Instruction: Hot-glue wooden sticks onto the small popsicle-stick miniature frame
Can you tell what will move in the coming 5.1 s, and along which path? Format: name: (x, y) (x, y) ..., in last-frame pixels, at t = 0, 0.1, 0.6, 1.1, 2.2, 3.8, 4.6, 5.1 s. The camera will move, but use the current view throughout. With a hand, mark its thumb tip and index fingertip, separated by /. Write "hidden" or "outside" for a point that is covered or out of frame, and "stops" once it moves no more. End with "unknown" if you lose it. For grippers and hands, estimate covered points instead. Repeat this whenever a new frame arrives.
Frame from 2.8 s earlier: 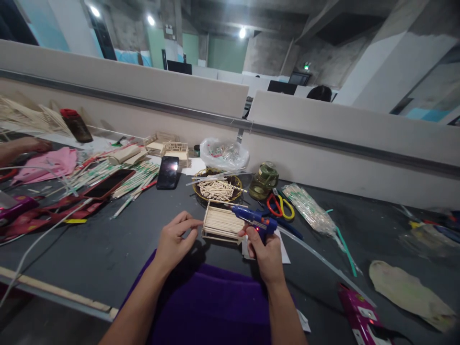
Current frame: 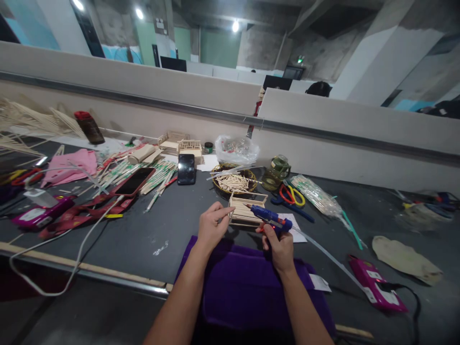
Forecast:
left hand: (225, 215)/(236, 209) (226, 215)/(237, 210) (225, 215)/(236, 212) (225, 215)/(236, 211) (197, 204)/(199, 199) (217, 205)/(216, 205) (234, 207)/(228, 213) (234, 207)/(227, 213)

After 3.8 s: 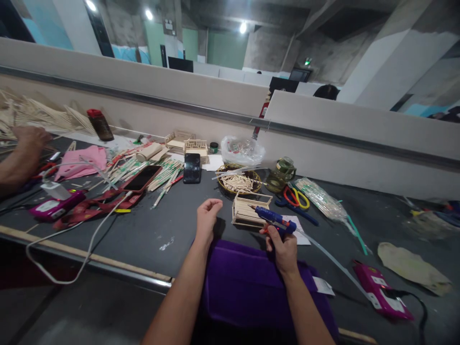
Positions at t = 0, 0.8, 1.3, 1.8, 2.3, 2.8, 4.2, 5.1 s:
blue hot glue gun: (276, 219) (274, 219) (275, 218) (275, 218) (275, 218) (275, 218) (276, 219) (290, 218)
left hand: (222, 203)/(222, 203) (240, 207)/(233, 211) (239, 207)/(232, 212) (239, 207)/(231, 212) (239, 207)/(232, 213) (240, 207)/(232, 213) (240, 207)/(232, 213) (228, 209)/(226, 208)
right hand: (269, 226)/(264, 227) (269, 226)/(263, 230) (269, 226)/(262, 231) (269, 226)/(262, 231) (269, 226)/(263, 231) (269, 226)/(262, 231) (269, 226)/(262, 231) (283, 222)/(273, 227)

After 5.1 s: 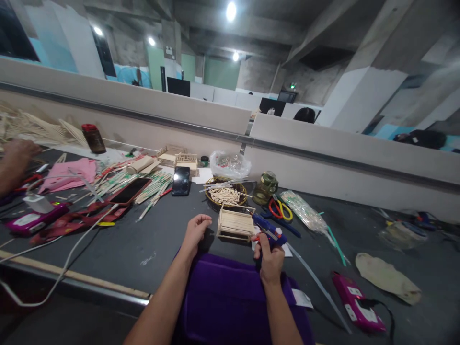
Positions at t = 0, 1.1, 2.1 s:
blue hot glue gun: (269, 230) (268, 229) (281, 223)
left hand: (212, 222)/(211, 221) (191, 220)/(193, 212) unknown
right hand: (262, 234)/(254, 239) (261, 232)/(255, 234) (274, 228)/(268, 232)

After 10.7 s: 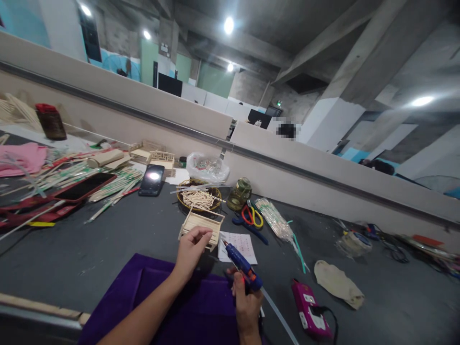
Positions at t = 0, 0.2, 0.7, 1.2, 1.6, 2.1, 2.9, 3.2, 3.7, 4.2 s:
blue hot glue gun: (242, 265) (258, 257) (256, 250) stops
left hand: (213, 234)/(213, 234) (213, 235)/(216, 234) (218, 241)/(225, 237) (220, 240)/(227, 237) (219, 239)/(227, 238) (218, 240)/(227, 238) (219, 239)/(226, 238) (218, 240)/(226, 239) (219, 240)/(226, 237) (219, 240)/(225, 234)
right hand: (238, 273)/(232, 271) (253, 266)/(244, 261) (255, 254)/(243, 255) (252, 253)/(240, 259) (251, 252)/(238, 256) (250, 253)/(238, 256) (251, 253)/(238, 260) stops

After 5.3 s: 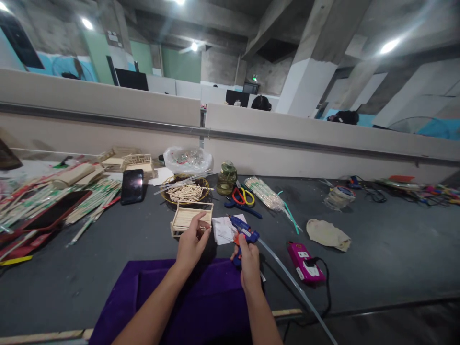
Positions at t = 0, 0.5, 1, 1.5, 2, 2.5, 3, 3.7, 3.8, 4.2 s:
left hand: (208, 229)/(205, 214) (208, 230)/(207, 221) (208, 232)/(211, 233) (208, 232)/(211, 233) (207, 232)/(210, 234) (207, 233)/(210, 234) (207, 233)/(210, 234) (158, 221)/(158, 217) (150, 218)/(150, 214) (161, 221)/(162, 220)
right hand: (241, 233)/(233, 242) (241, 234)/(233, 238) (240, 235)/(233, 239) (240, 235)/(233, 239) (240, 235)/(233, 239) (239, 235)/(233, 239) (239, 235)/(233, 239) (241, 232)/(238, 238) (241, 231)/(239, 236) (245, 236)/(243, 235)

